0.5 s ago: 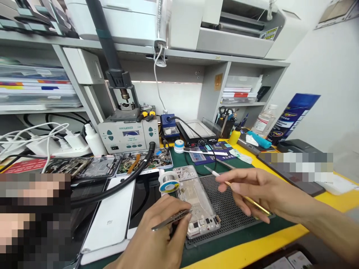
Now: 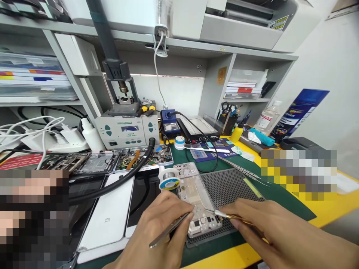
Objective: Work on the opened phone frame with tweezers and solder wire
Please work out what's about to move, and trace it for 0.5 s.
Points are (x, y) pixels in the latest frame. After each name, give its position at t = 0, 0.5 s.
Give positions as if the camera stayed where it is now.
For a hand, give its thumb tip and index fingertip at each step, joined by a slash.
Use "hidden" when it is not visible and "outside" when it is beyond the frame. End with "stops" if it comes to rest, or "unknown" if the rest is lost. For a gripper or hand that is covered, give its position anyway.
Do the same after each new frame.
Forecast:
gold-handled craft knife: (236, 219) (213, 216)
metal tweezers: (170, 229) (173, 243)
left hand: (188, 212)/(203, 213) (182, 222)/(201, 215)
right hand: (234, 223)/(227, 234) (240, 235)/(213, 223)

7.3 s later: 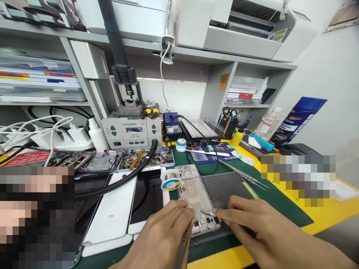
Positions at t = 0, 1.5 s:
right hand: (235, 217)/(211, 218) (219, 218)/(203, 204)

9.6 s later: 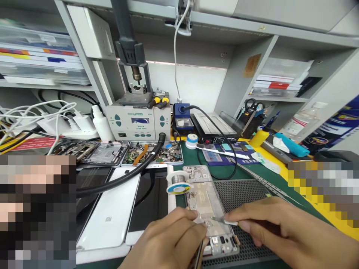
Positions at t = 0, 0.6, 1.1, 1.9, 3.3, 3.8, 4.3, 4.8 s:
gold-handled craft knife: hidden (230, 220) (225, 219) (226, 220) (223, 219) (220, 218) (219, 213) (222, 217)
metal tweezers: (199, 253) (197, 267) outside outside outside outside outside outside
left hand: (198, 240)/(207, 231) (200, 247)/(211, 233) (208, 256)/(214, 245) (201, 240)/(213, 240) (200, 244)/(212, 255) (201, 246)/(214, 256) (197, 245)/(217, 256) (200, 248)/(216, 259)

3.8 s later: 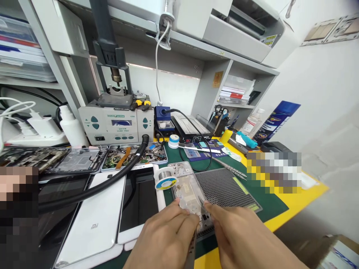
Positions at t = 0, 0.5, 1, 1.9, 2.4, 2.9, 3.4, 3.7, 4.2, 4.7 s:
gold-handled craft knife: (202, 202) (201, 199) (204, 201) (203, 200) (202, 200) (202, 200) (207, 194) (205, 199) (202, 199) (205, 195)
metal tweezers: (191, 249) (191, 249) (191, 253) (190, 257) (188, 257) (188, 255) (192, 247) (191, 250) (191, 254) (190, 257)
left hand: (189, 225)/(200, 230) (186, 226)/(202, 230) (189, 227)/(202, 231) (188, 227)/(203, 234) (186, 232)/(203, 234) (186, 234)/(203, 233) (185, 226)/(200, 231) (187, 225)/(199, 231) (185, 227)/(200, 231) (188, 234)/(202, 235)
right hand: (222, 229)/(205, 226) (219, 233)/(203, 220) (226, 231)/(207, 231) (220, 233)/(204, 228) (220, 224)/(207, 228) (206, 220)/(206, 219) (228, 209)/(212, 219) (227, 224)/(209, 229) (222, 233)/(206, 225) (221, 212)/(212, 218)

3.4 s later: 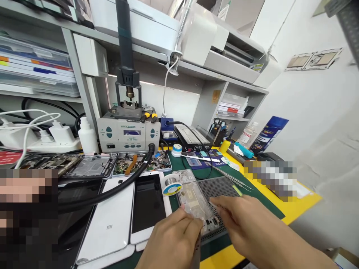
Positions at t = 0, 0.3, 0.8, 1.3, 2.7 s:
gold-handled craft knife: (209, 200) (207, 206) (204, 206) (207, 202) (202, 203)
metal tweezers: (196, 251) (196, 253) (196, 257) (196, 260) (193, 251)
left hand: (190, 231)/(204, 236) (191, 229)/(203, 236) (190, 231)/(204, 236) (192, 238)/(206, 239) (190, 230)/(205, 231)
right hand: (229, 215)/(214, 225) (228, 229)/(212, 235) (224, 239)/(209, 232) (222, 218)/(214, 224) (222, 226)/(212, 224)

